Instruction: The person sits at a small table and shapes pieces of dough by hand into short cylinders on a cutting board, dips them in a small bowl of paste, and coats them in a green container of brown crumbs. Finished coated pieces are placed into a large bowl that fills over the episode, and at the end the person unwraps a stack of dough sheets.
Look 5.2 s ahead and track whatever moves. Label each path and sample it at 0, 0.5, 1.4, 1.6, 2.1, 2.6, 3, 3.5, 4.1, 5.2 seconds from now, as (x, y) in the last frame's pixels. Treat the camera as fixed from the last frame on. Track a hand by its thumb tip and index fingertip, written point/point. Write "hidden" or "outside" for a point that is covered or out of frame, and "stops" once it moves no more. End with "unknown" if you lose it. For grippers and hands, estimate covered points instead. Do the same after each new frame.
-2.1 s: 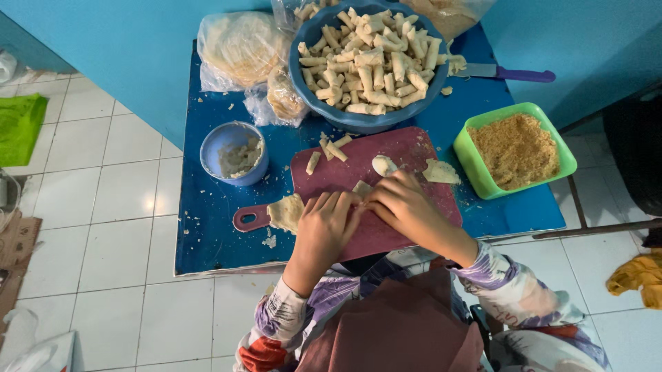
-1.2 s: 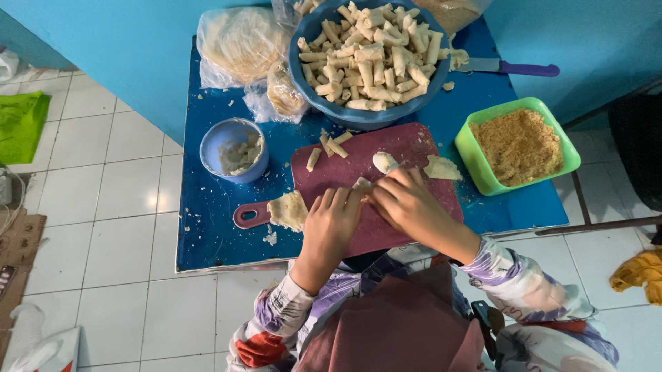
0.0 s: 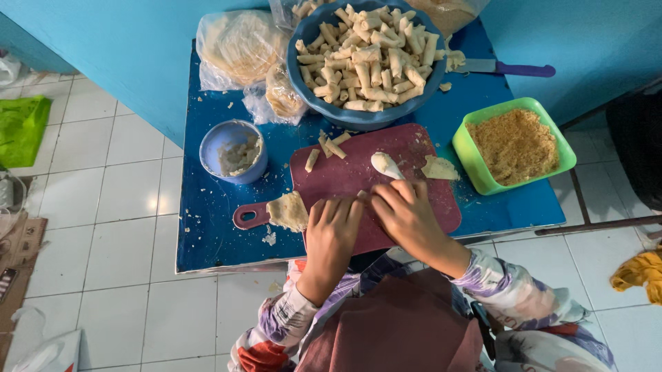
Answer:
white plastic spoon: (389, 167) (389, 167) (389, 167) (389, 167) (389, 167) (389, 167) (390, 170) (388, 175) (384, 187) (399, 170)
small rolled dough piece: (364, 196) (357, 189) (325, 156) stops
pale dough wrapper: (288, 211) (288, 211) (322, 199) (328, 204) (331, 217) (384, 223) (380, 202) (383, 202) (379, 205) (380, 199)
pale dough wrapper: hidden hidden (318, 194) (323, 198) (323, 203) (305, 204) (293, 205) stops
left hand: (355, 219)/(358, 203) (321, 208)/(324, 175) (313, 201)/(307, 192) (319, 207)/(320, 193) (319, 207)/(320, 199) (297, 199)/(292, 183) (286, 213)/(282, 184) (360, 225)/(367, 202) (357, 226)/(366, 202) (366, 215)/(355, 211)
right hand: (378, 211)/(371, 197) (364, 195)/(359, 171) (335, 203)/(328, 179) (336, 202)/(330, 186) (346, 211)/(343, 205) (389, 210)/(385, 204) (404, 173)/(400, 155) (403, 188)/(399, 165) (404, 199)/(385, 185) (420, 196)/(409, 184)

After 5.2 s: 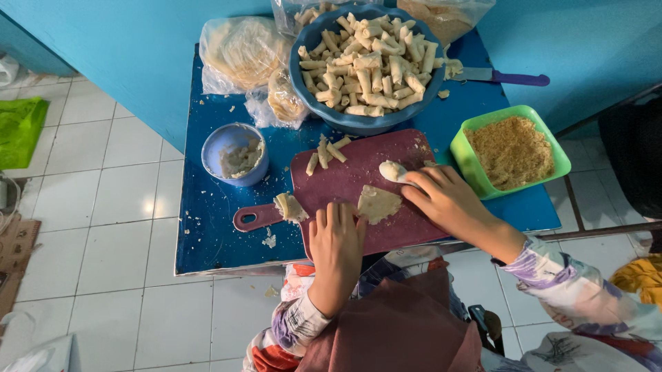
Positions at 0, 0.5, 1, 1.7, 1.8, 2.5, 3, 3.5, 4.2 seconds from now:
pale dough wrapper: (378, 204) (377, 202) (371, 202) (373, 208) stops
left hand: (363, 219)/(352, 214) (360, 209)/(352, 204) (361, 210)/(350, 200) (358, 207)/(354, 203) (358, 207)/(354, 203) (353, 208)/(346, 207) (357, 219)/(345, 211) (359, 221)/(344, 205) (357, 222)/(351, 212)
right hand: (417, 201)/(406, 189) (481, 164)/(482, 153) (497, 159)/(493, 153) (504, 160)/(504, 156) (504, 159)/(504, 157) (505, 150)/(507, 150) (371, 208)/(371, 201) (371, 221)/(365, 210) (387, 212)/(390, 202)

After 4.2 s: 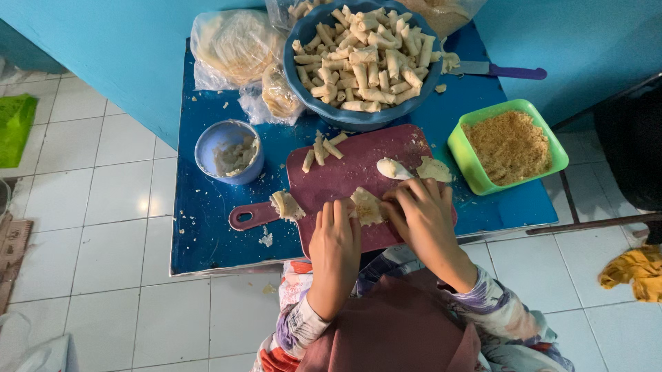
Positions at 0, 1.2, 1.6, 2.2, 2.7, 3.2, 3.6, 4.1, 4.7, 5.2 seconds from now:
pale dough wrapper: (366, 207) (364, 206) (362, 207) (361, 201) (362, 200) (362, 198) (363, 197) (363, 193) (356, 185) (331, 160)
left hand: (354, 218)/(348, 208) (360, 214)/(351, 211) (359, 225)/(353, 211) (357, 215)/(351, 209) (356, 209)/(357, 201) (356, 212)/(355, 200) (355, 207)/(355, 195) (349, 212)/(353, 193) (332, 198)/(335, 170) (290, 203)/(280, 196)
right hand: (384, 208)/(387, 198) (374, 213)/(371, 205) (372, 220)/(365, 208) (368, 213)/(365, 207) (369, 210)/(369, 203) (372, 213)/(369, 200) (373, 207)/(364, 189) (378, 207)/(370, 190) (366, 191)/(360, 166) (343, 170)/(332, 156)

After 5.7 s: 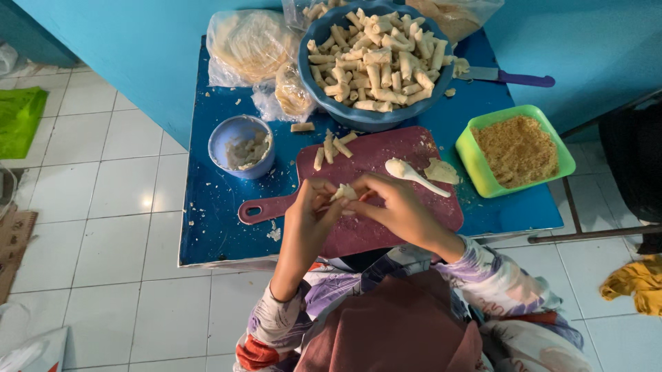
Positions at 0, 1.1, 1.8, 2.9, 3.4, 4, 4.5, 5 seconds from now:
white plastic spoon: (412, 175) (412, 175) (412, 175) (390, 186) (383, 196) (385, 186) (398, 173) (400, 179)
pale dough wrapper: (344, 195) (367, 216) (376, 212) stops
left hand: (343, 202)/(333, 191) (355, 215)/(353, 210) (355, 217)/(355, 205) (373, 246)/(383, 214) stops
right hand: (349, 209)/(349, 198) (380, 213)/(376, 208) (384, 196)/(384, 185) (412, 206)/(394, 193) (404, 211)/(389, 197) (401, 202)/(391, 190) (415, 197)/(406, 189) (485, 166)/(485, 157)

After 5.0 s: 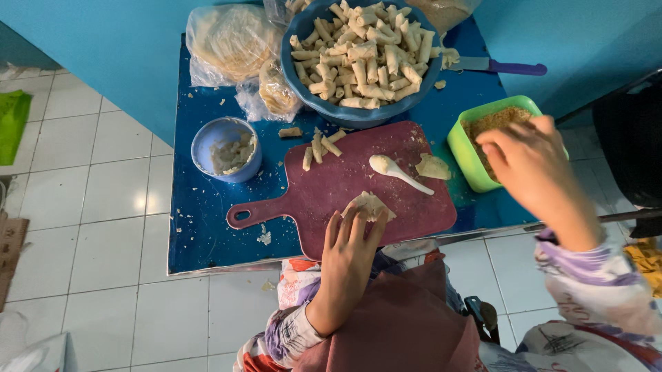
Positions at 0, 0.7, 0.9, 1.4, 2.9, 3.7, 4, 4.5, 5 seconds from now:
left hand: (367, 239)/(380, 209) (365, 241)/(378, 214) (363, 241)/(377, 213) (358, 219)/(340, 214) (362, 218)/(356, 213) (368, 216)/(358, 215) (365, 227)/(358, 220) (363, 210)/(359, 205) (363, 207)/(364, 198)
right hand: (482, 153)/(482, 144) (492, 161)/(492, 160) (499, 155)/(498, 152) (382, 201)/(385, 199) (392, 215)/(397, 207) (380, 212)/(377, 204) (380, 224)/(370, 212) (375, 211)/(372, 204) (376, 212)/(373, 201)

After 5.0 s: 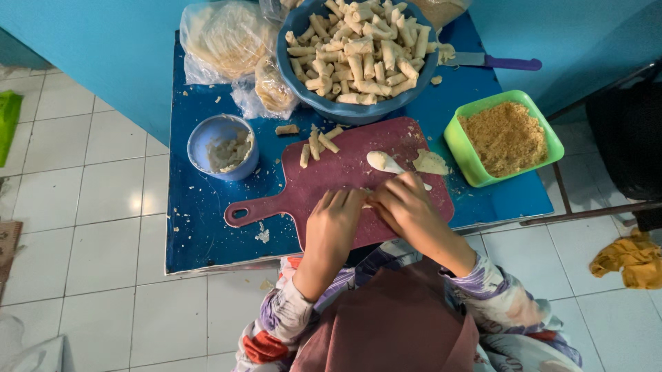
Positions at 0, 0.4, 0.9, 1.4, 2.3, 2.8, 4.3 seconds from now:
bunch of small dough rolls: (321, 144) (321, 144) (321, 144) (321, 144) (321, 144) (315, 141) (307, 146)
left hand: (359, 204)/(360, 195) (360, 208)/(362, 194) (357, 206)/(362, 182) (354, 214)/(359, 195) (334, 208)/(335, 179) (310, 136)/(293, 119) (301, 160)/(305, 154)
right hand: (373, 209)/(370, 198) (373, 210)/(370, 196) (372, 207)/(369, 194) (374, 207)/(372, 196) (361, 200)/(363, 192) (335, 150)/(329, 131) (305, 151)/(308, 152)

